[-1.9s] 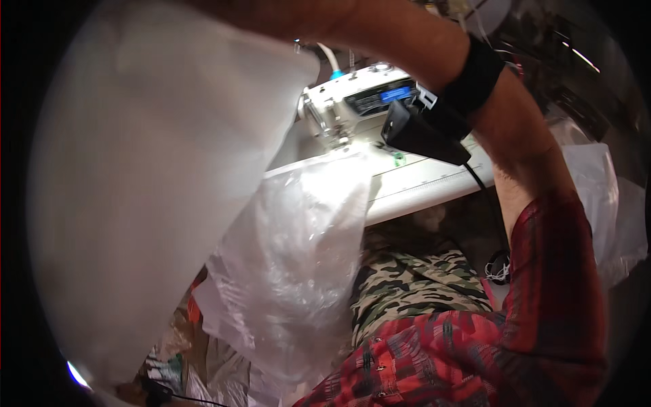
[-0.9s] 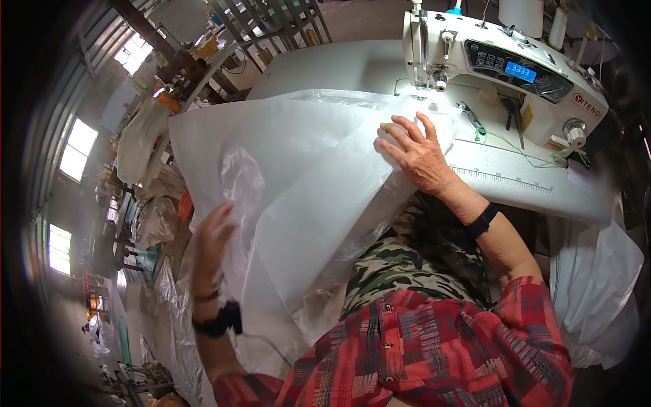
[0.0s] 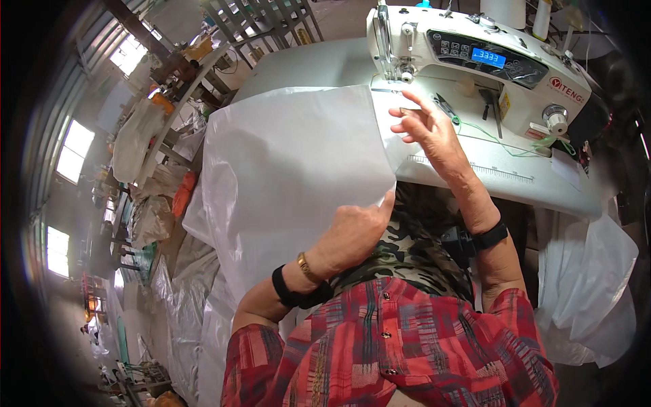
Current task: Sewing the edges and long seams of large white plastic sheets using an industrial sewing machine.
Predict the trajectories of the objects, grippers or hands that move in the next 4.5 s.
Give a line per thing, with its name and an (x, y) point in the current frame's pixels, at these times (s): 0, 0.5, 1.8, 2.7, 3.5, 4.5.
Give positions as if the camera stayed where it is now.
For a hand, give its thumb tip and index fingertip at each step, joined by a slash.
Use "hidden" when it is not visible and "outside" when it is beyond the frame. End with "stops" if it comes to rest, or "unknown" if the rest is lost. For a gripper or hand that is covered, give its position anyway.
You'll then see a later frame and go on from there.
large white plastic sheet: (290, 183) (294, 185) (308, 221) (314, 226) (316, 223) (317, 189)
left hand: (372, 221)/(388, 189) (384, 117)/(388, 92) (375, 145)/(360, 134) (387, 138)/(367, 136) (407, 139)/(403, 142) (417, 104)/(407, 103)
right hand: (407, 110)/(403, 95) (403, 147)/(401, 148) (395, 136)/(394, 134) (399, 138)/(402, 142) (400, 179)/(411, 152) (413, 189)/(427, 167)

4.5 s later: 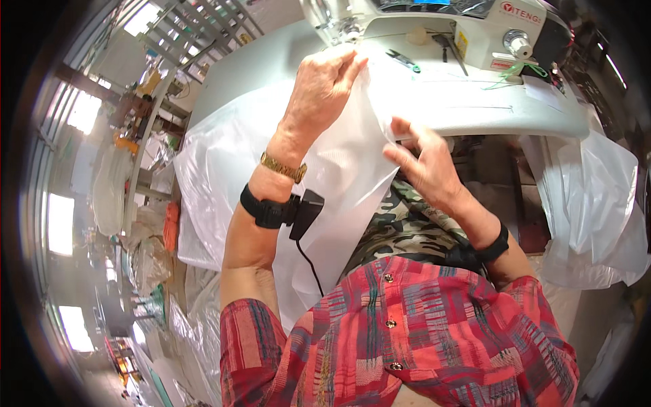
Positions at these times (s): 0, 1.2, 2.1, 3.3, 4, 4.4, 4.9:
large white plastic sheet: (285, 178) (266, 175) (262, 176) (254, 163) (256, 156) (253, 156) (255, 163)
left hand: (364, 59)/(354, 62) (363, 71)/(360, 75) (359, 108)/(356, 85) (352, 101)/(348, 84) (347, 93)/(346, 77) (346, 90)/(346, 78) (345, 101)/(350, 87)
right hand: (385, 148)/(395, 123) (372, 87)/(373, 74) (359, 87)/(358, 82) (353, 85)/(354, 83) (355, 81)/(358, 79) (352, 52)/(352, 47) (356, 52)/(354, 49)

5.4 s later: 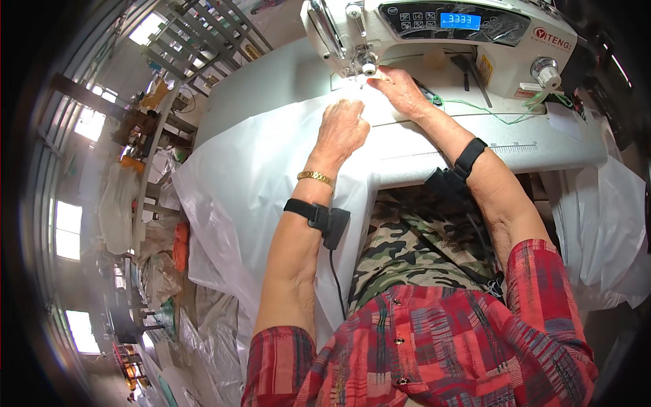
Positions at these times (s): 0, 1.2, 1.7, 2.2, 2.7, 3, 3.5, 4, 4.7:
large white plastic sheet: (259, 198) (296, 198) (275, 226) (272, 217) (271, 207) stops
clear glossy plastic liner: hidden (355, 274) (378, 241) (387, 248) stops
small plastic oil bottle: (434, 58) (434, 58) (434, 58) (434, 58) (443, 64) (448, 67) (457, 73) (488, 107) (497, 98)
left hand: (359, 121)/(360, 108) (286, 151)/(287, 129) (340, 196)/(328, 176) (349, 250)/(325, 224) (367, 263)/(356, 240) (355, 278)/(342, 256) (329, 226)/(316, 197) (393, 132)/(393, 115) (401, 148)/(398, 129)
right hand: (366, 81)/(366, 75) (387, 279)/(383, 275) (419, 216)/(429, 222) (417, 205)/(427, 202) (446, 76)/(448, 62) (406, 65)/(416, 48) (451, 77)/(454, 66) (480, 112)/(483, 100) (493, 99)/(494, 86)

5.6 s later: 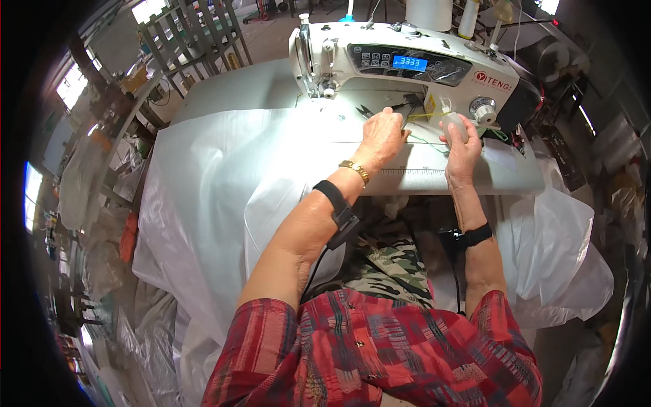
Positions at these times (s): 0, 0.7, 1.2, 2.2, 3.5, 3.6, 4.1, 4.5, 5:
small plastic oil bottle: (453, 126) (454, 128) (452, 140) (477, 151) (426, 182) (419, 183) (385, 122) (365, 79) (361, 76)
left hand: (407, 130)/(398, 125) (392, 123)/(390, 124) (397, 123)/(393, 123) (364, 125)/(357, 128) (399, 148)/(403, 147) (393, 150)/(398, 149) (347, 124)/(345, 123) (342, 98)/(339, 100) (346, 96)/(345, 101)
right hand: (452, 123)/(454, 114) (452, 127)/(454, 120) (446, 142)/(454, 134) (479, 147)/(485, 142) (426, 184)/(430, 164) (420, 186)/(423, 165) (383, 129)/(395, 112) (363, 81)/(373, 65) (362, 80)/(369, 62)

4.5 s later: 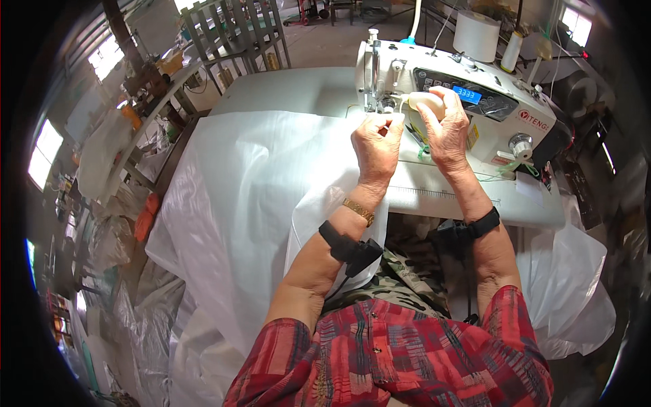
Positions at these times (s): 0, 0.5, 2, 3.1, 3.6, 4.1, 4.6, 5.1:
small plastic oil bottle: (426, 104) (423, 100) (425, 104) (424, 102) (423, 100) (433, 127) (433, 136) (436, 166)
left hand: (400, 118)/(396, 119) (403, 116)/(400, 121) (400, 117)/(401, 120) (401, 116)/(404, 120) (398, 116)/(401, 120) (397, 108)/(399, 108) (397, 105)/(402, 102) (397, 133)/(401, 127)
right hand: (421, 105)/(432, 91) (420, 104)/(428, 87) (421, 107)/(429, 96) (421, 105)/(428, 91) (420, 104)/(426, 90) (427, 127)/(436, 120) (428, 139)/(441, 129) (428, 170)/(443, 156)

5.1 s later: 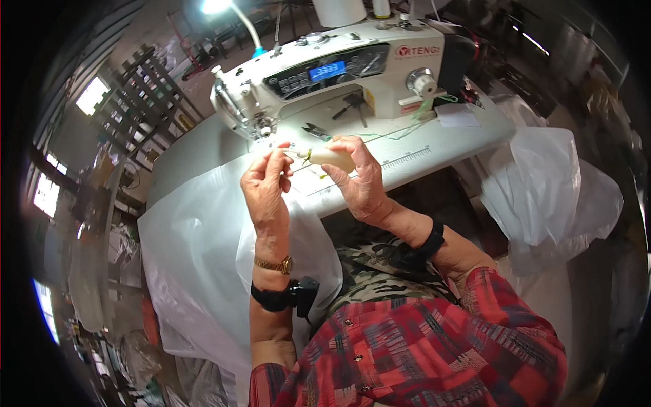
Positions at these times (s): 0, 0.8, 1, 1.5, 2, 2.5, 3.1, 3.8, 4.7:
small plastic oil bottle: (331, 159) (387, 159) (390, 160) (385, 161) (384, 162) (381, 174) (356, 184) (445, 157) hidden
left hand: (277, 151)/(282, 141) (290, 174)/(292, 177) (294, 177)/(296, 182) (284, 183)/(302, 198) (345, 224)/(351, 237) (380, 259)/(380, 264) (373, 258)/(377, 261) (394, 248)/(392, 255) (382, 251)/(384, 257)
right hand: (324, 167)/(332, 146) (395, 149)/(390, 148) (400, 151)/(393, 150) (395, 154)/(387, 151) (400, 158)/(386, 150) (397, 166)/(381, 164) (370, 177)/(357, 174) (460, 157)/(447, 145) (343, 100)/(348, 86)

